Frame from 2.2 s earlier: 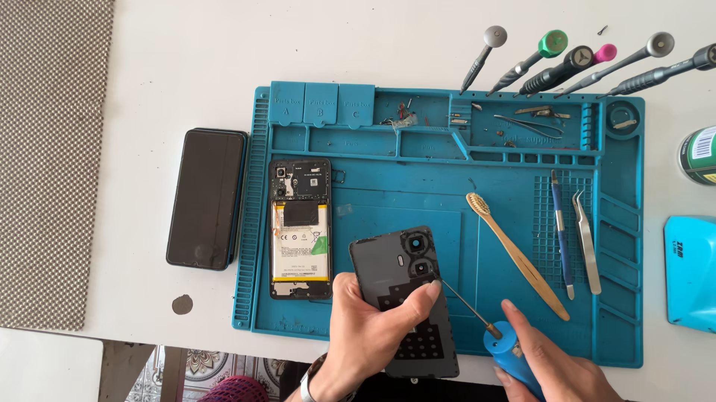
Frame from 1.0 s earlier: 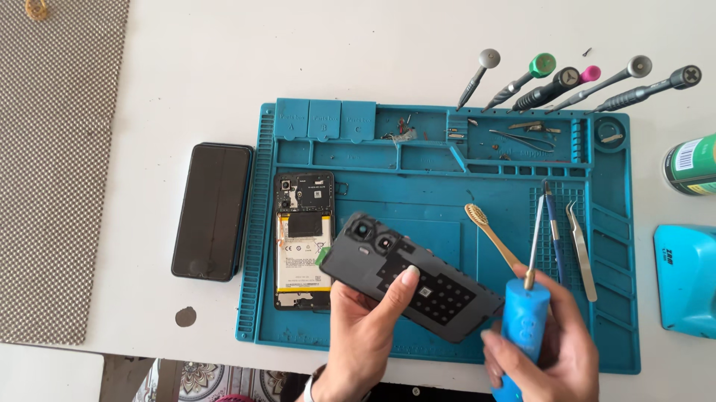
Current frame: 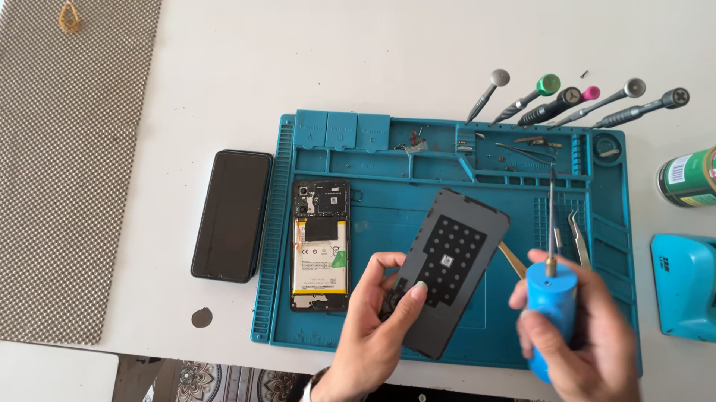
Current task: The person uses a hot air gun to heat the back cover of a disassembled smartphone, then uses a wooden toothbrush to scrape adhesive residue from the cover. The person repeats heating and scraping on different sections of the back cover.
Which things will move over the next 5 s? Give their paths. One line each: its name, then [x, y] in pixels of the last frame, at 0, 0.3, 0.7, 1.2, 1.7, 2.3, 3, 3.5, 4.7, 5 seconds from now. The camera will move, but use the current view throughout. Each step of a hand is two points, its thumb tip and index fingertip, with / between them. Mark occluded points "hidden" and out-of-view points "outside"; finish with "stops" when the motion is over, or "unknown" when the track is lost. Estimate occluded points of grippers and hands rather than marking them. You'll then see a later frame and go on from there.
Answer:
dark gray phone back cover: [446, 271] [463, 288] [482, 281] [464, 283] [385, 262] [410, 235] [422, 238] stops
blue handheld tool with metal rod tip: [550, 293] [582, 298] [566, 299] [550, 314] [478, 335] [525, 336] [503, 383] [498, 390] stops
left hand: [420, 288]/[414, 265] [436, 302]/[437, 283] [436, 304]/[425, 269] [426, 307]/[365, 228] [431, 285]/[425, 266] [448, 332]/[435, 292] [431, 330]/[445, 283] [431, 331]/[449, 284] [431, 322]/[453, 288] [433, 322]/[453, 288]
right hand: [529, 314]/[538, 258] [547, 309]/[587, 262] [527, 298]/[571, 258] [516, 311]/[548, 288] [459, 348]/[469, 302] [525, 360]/[534, 301] outside/[509, 344] outside/[510, 350] stops

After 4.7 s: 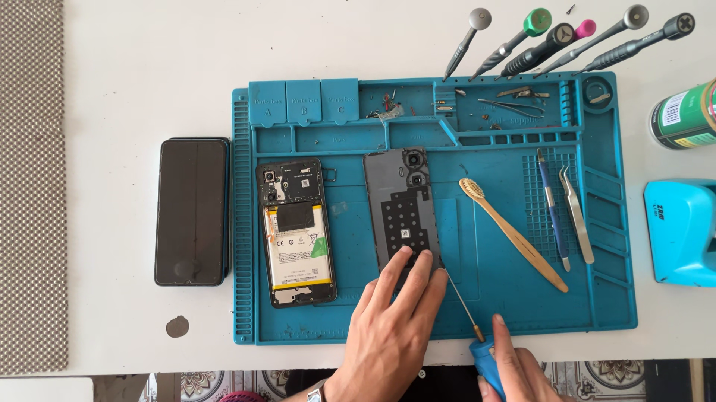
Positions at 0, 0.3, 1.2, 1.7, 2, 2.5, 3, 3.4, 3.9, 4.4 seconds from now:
blue handheld tool with metal rod tip: [487, 357] [486, 358] [486, 345] [485, 344] [484, 341] [483, 341] [482, 337] [482, 338] [479, 329] [478, 326]
left hand: [418, 308]/[438, 271] [421, 308]/[439, 271] [427, 309]/[434, 257] [427, 306]/[435, 255] [429, 309]/[436, 254] [427, 304]/[435, 250] [428, 302]/[436, 247] [425, 298]/[434, 247] [427, 297]/[433, 242] [424, 295]/[431, 239]
right hand: [489, 376]/[501, 316] [489, 376]/[501, 315] [493, 373]/[501, 306] [488, 370]/[499, 302] [490, 370]/[498, 300] [485, 368]/[500, 301] [488, 364]/[498, 299] [486, 366]/[497, 297] [484, 359]/[493, 287] [480, 358]/[492, 286]

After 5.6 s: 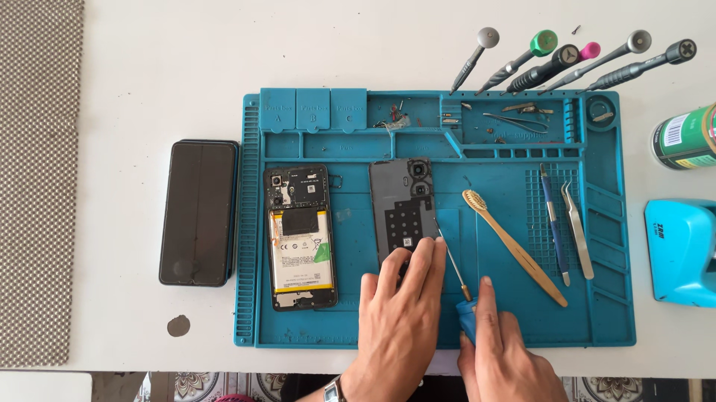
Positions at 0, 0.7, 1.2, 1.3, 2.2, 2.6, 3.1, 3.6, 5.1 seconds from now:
blue handheld tool with metal rod tip: [471, 318] [489, 372] [479, 377] [479, 378] [478, 380] [476, 374] [484, 350] [485, 348] [475, 323]
left hand: [426, 300]/[434, 237] [424, 310]/[431, 288] [423, 310]/[436, 283] [422, 312]/[437, 283] [426, 311]/[440, 282] [425, 310]/[438, 280] [425, 307]/[437, 267] [428, 301]/[438, 254] [433, 298]/[438, 246]
right hand: [466, 345]/[487, 276] [488, 386]/[507, 334] [477, 391]/[498, 339] [477, 391]/[498, 338] [475, 393]/[497, 339] [476, 393]/[495, 333] [487, 375]/[502, 310] [489, 375]/[499, 307] [471, 351]/[495, 288]

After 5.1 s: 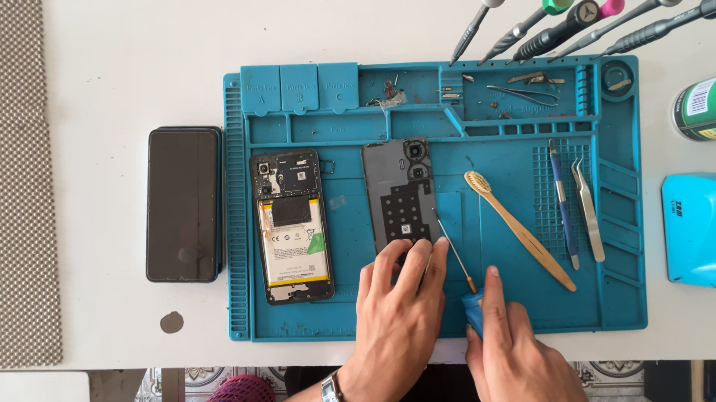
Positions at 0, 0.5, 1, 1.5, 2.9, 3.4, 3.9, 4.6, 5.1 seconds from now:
dark gray phone back cover: [403, 210] [404, 209] [402, 211] [401, 214] [414, 241] [402, 235] [402, 228] stops
blue handheld tool with metal rod tip: [478, 312] [479, 316] [481, 317] [536, 304] [502, 263] [549, 292] [523, 336] [497, 339] [500, 334]
left hand: [434, 291]/[439, 237] [436, 289]/[438, 235] [435, 289]/[440, 236] [458, 288]/[419, 226] [471, 345]/[459, 289] [479, 308]/[439, 239] [485, 316]/[459, 257] [474, 293]/[476, 250] [465, 289]/[476, 245]
right hand: [474, 340]/[500, 275] [475, 346]/[500, 277] [475, 345]/[504, 279] [515, 318]/[555, 249] [486, 284]/[479, 219] [540, 317]/[544, 267] [528, 352]/[541, 293] [496, 354]/[510, 300] [497, 351]/[517, 294]

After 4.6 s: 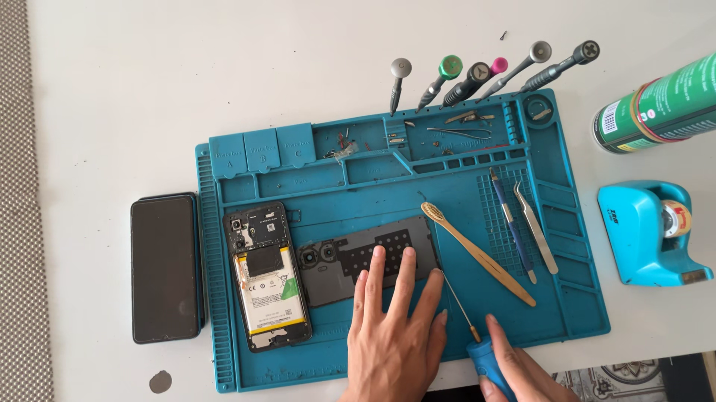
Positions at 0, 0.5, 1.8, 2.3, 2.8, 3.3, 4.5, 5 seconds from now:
blue handheld tool with metal rod tip: [486, 360] [485, 354] [480, 343] [477, 339] [474, 338] [473, 336] [470, 333] [470, 329]
right hand: [486, 374]/[492, 318] [486, 372]/[494, 312] [489, 366]/[491, 305] [481, 366]/[487, 302] [474, 363]/[483, 298] [473, 363]/[483, 295] [470, 359]/[477, 289] [468, 352]/[482, 292]

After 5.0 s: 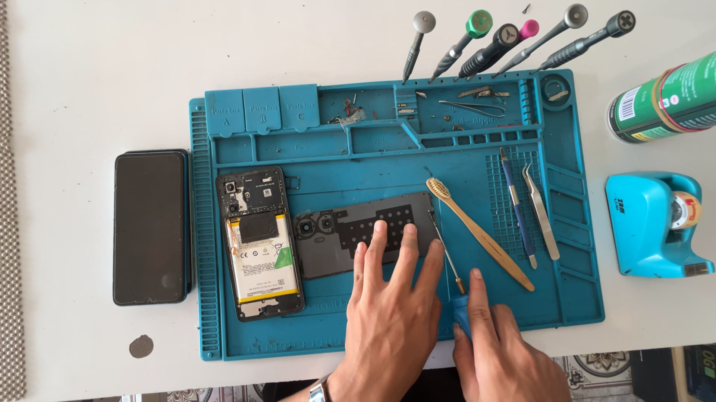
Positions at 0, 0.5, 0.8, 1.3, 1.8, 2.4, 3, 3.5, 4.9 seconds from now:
blue handheld tool with metal rod tip: [465, 313] [464, 311] [465, 312] [466, 311] [465, 311] [465, 309] [464, 296] [468, 303] [461, 290]
right hand: [462, 335]/[481, 276] [460, 334]/[480, 274] [463, 337]/[482, 279] [465, 337]/[477, 266] [464, 338]/[484, 277] [465, 338]/[480, 268] [459, 321]/[481, 258] [465, 326]/[485, 256] [453, 311]/[475, 241]

